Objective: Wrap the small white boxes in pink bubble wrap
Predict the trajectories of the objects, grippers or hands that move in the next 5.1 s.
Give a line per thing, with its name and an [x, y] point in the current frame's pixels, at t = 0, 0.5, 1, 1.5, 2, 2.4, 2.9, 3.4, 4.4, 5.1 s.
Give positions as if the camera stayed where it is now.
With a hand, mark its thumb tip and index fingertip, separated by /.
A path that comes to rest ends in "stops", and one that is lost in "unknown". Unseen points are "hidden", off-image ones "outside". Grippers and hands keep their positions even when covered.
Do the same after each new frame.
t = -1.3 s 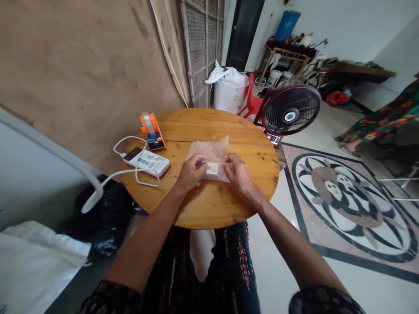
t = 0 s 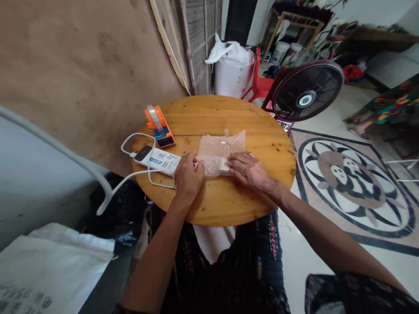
small white box: [223, 165] [225, 166] [226, 167] [226, 166] hidden hidden hidden hidden [232, 168] [237, 168]
pink bubble wrap sheet: [220, 154] [222, 155] [227, 156] [228, 154] [230, 150] [228, 149] [230, 151] [228, 150] [237, 155] [238, 157]
left hand: [200, 163]/[198, 156] [204, 171]/[194, 167] [209, 166]/[207, 170] [215, 160]/[212, 167] [225, 164]/[224, 166] [228, 166]/[228, 166] [225, 171]/[231, 170] [228, 169]/[231, 172] stops
right hand: [231, 170]/[226, 166] [232, 171]/[227, 167] [233, 171]/[230, 169] [233, 170]/[230, 169] [232, 170]/[229, 168] [233, 169]/[233, 166] [232, 170]/[232, 162] [233, 171]/[232, 159] [245, 153]/[247, 156] [243, 167]/[242, 161]

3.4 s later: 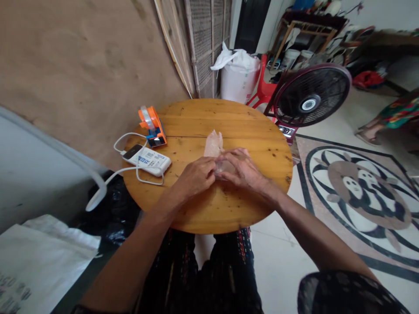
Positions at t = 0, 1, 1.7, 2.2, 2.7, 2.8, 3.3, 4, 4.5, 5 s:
pink bubble wrap sheet: [215, 152] [226, 158] [226, 159] [226, 159] [218, 157] [218, 155] [214, 154] [212, 153] [214, 149] [215, 153]
left hand: [213, 172]/[216, 175] [212, 172]/[216, 174] [214, 172]/[219, 175] [213, 172]/[221, 175] [216, 172]/[223, 174] [215, 173]/[222, 173] [211, 172]/[216, 174] [211, 172]/[218, 163] [209, 168]/[213, 161] [213, 167]/[217, 163]
right hand: [219, 174]/[218, 162] [236, 156]/[237, 160] [231, 170]/[232, 164] [233, 167]/[234, 161] [220, 160]/[225, 152] [221, 160]/[225, 152] [217, 159]/[220, 149] [221, 170]/[214, 151] [214, 172]/[208, 150] [219, 169]/[216, 150]

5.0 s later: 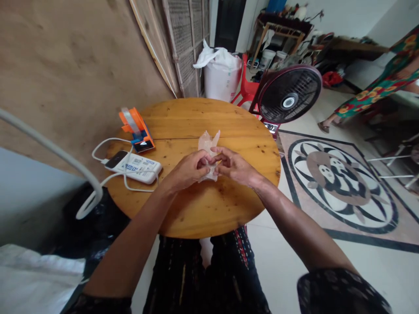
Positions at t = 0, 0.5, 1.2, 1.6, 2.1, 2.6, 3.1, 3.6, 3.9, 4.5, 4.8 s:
right hand: [215, 171]/[210, 152] [221, 144]/[213, 136] [219, 129]/[219, 137] [210, 126]/[215, 132] [207, 129]/[209, 126] [213, 123]/[214, 123] [213, 134]/[212, 135] [208, 140]/[210, 141] [212, 139]/[213, 136] [212, 144]/[213, 142] [211, 144]/[211, 141]

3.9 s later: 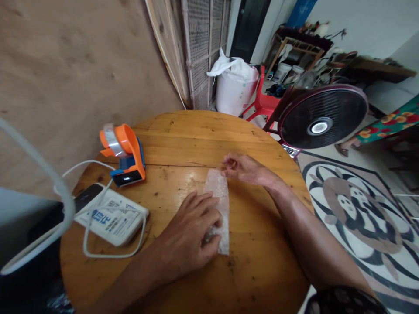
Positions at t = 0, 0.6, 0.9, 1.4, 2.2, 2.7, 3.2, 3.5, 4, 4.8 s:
small white box: [214, 232] [214, 233] [214, 233] [214, 233] [214, 233] [215, 234] [217, 233] [218, 232] [220, 231] [220, 242]
pink bubble wrap sheet: [219, 209] [219, 209] [219, 210] [219, 209] [220, 208] [220, 208] [219, 206] [219, 206] [218, 205] [219, 240]
left hand: [214, 234]/[218, 231] [213, 234]/[218, 231] [213, 234]/[218, 232] [213, 234]/[218, 232] [214, 234]/[219, 234] [215, 233]/[218, 234] [217, 236]/[217, 239] [217, 238]/[219, 237] [217, 236]/[218, 236] [210, 236]/[207, 239]
right hand: [222, 174]/[224, 168] [221, 179]/[223, 176] [220, 180]/[220, 174] [216, 176]/[224, 177] [219, 179]/[214, 157] [216, 178]/[214, 165] [215, 173]/[216, 169] [215, 169]/[220, 171] [219, 167]/[222, 171] [233, 238]/[233, 239]

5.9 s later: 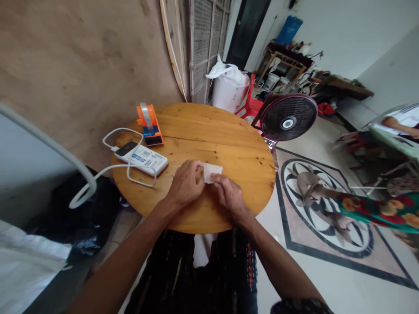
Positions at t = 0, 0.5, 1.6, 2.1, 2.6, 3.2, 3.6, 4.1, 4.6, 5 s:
pink bubble wrap sheet: [212, 174] [212, 174] [209, 162] stops
left hand: [201, 178]/[204, 167] [205, 179]/[215, 168] [208, 157]/[209, 160] [211, 160]/[207, 160] [213, 164]/[217, 156] [212, 166]/[214, 160] [214, 167]/[215, 162] [215, 168]/[217, 163] [216, 169]/[217, 164] [213, 164]/[214, 159]
right hand: [215, 185]/[210, 181] [214, 187]/[206, 186] [211, 162]/[212, 149] [211, 166]/[212, 146] [213, 163]/[215, 145] [218, 155]/[219, 145] [216, 155]/[217, 148] [219, 154]/[220, 145] [219, 151]/[221, 147] [215, 156]/[217, 152]

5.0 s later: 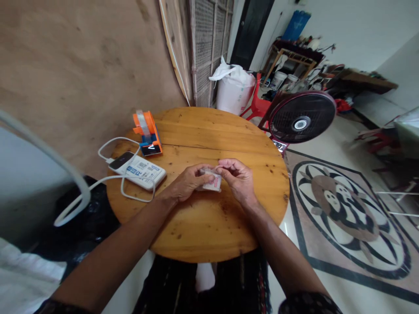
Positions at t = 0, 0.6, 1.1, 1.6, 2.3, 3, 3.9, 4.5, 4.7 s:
small white box: [212, 181] [208, 179] [208, 177] [207, 174] [210, 173] [214, 171] stops
left hand: [215, 178]/[217, 170] [209, 171]/[214, 169] [207, 173]/[211, 164] [207, 171]/[211, 162] [208, 171]/[211, 157] [212, 181]/[210, 157] [210, 182]/[209, 155] stops
right hand: [217, 169]/[220, 164] [214, 172]/[210, 166] [216, 171]/[210, 168] [219, 173]/[208, 168] [212, 188]/[219, 152] [215, 181]/[219, 158] [216, 184]/[219, 156] stops

